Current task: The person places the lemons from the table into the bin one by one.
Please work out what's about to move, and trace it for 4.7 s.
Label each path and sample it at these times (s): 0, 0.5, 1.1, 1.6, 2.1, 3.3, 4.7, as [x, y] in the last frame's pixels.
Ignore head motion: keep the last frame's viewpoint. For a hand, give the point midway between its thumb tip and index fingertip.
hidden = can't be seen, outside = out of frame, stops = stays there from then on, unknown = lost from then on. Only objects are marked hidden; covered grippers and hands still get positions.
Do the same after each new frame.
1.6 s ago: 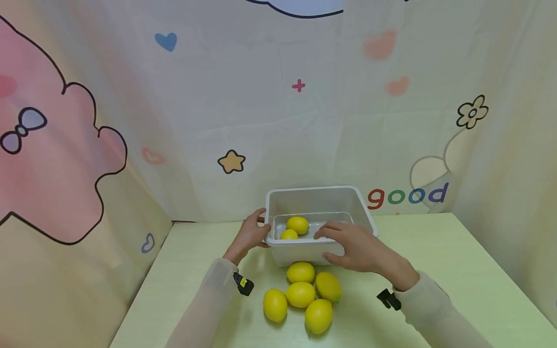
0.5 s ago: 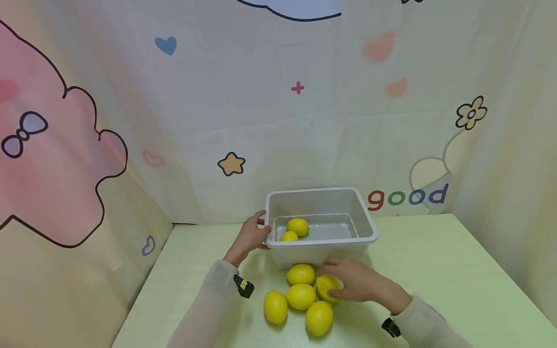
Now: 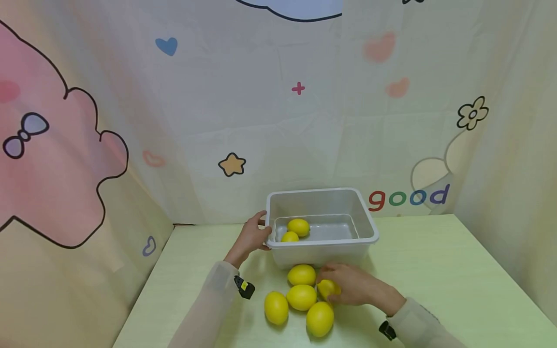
yellow lemon: [330, 289] [332, 288] [341, 290] [343, 289] [341, 280] [343, 235] [331, 186]
right hand: [322, 283] [325, 285] [335, 289] [335, 288] [332, 279] [331, 237] [322, 192]

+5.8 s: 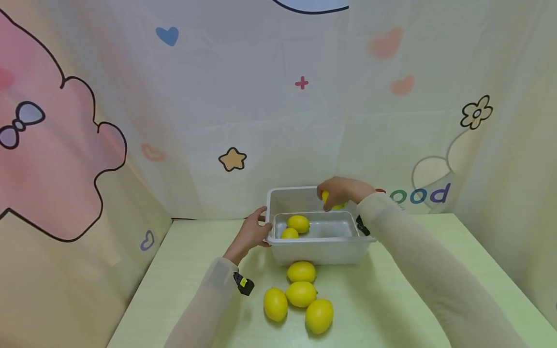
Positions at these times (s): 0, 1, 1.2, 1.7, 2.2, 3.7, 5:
yellow lemon: [333, 198] [340, 209] [340, 211] [338, 231] stops
right hand: [322, 203] [328, 212] [327, 212] [328, 208] [330, 205] [361, 204] [364, 211]

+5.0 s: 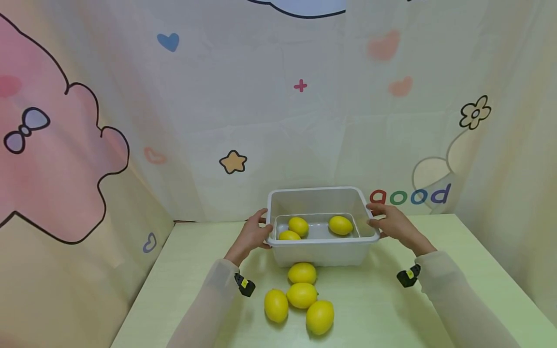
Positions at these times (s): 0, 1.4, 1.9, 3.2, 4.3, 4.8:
left hand: [275, 213] [273, 224] [277, 244] [290, 289] [286, 301] [283, 302]

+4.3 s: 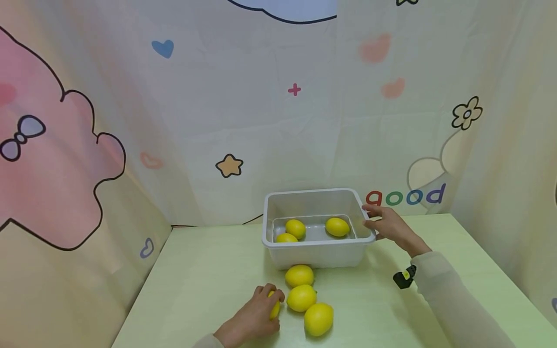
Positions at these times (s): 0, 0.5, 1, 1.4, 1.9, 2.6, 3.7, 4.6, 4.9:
yellow lemon: [272, 306] [269, 306] [268, 296] [265, 283] [264, 265] [272, 238] [290, 208] [296, 203] [299, 207]
left hand: [283, 303] [280, 304] [280, 293] [278, 281] [277, 263] [285, 238] [302, 213] [308, 209] [312, 213]

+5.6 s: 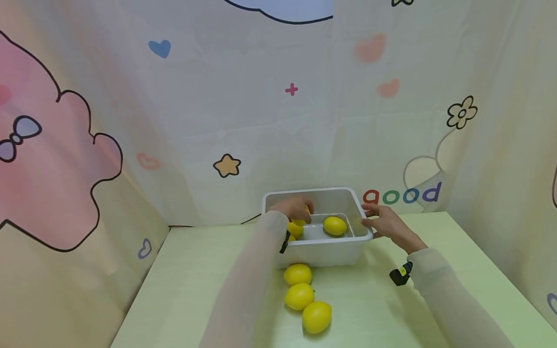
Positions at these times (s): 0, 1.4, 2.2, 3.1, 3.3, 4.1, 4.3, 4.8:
yellow lemon: [301, 213] [308, 235] stops
left hand: [313, 216] [309, 213] [309, 232] [318, 278] [321, 287] [330, 312] [330, 316] [326, 325]

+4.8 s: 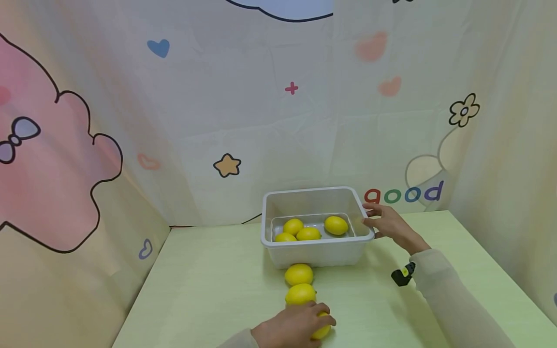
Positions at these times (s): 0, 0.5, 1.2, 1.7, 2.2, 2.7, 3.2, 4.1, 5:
yellow lemon: [317, 325] [315, 325] [307, 302] [303, 279] [299, 255] [295, 236] [293, 222] [292, 203] [286, 199]
left hand: [328, 325] [325, 326] [316, 300] [312, 277] [309, 255] [306, 236] [304, 222] [304, 204] [298, 201]

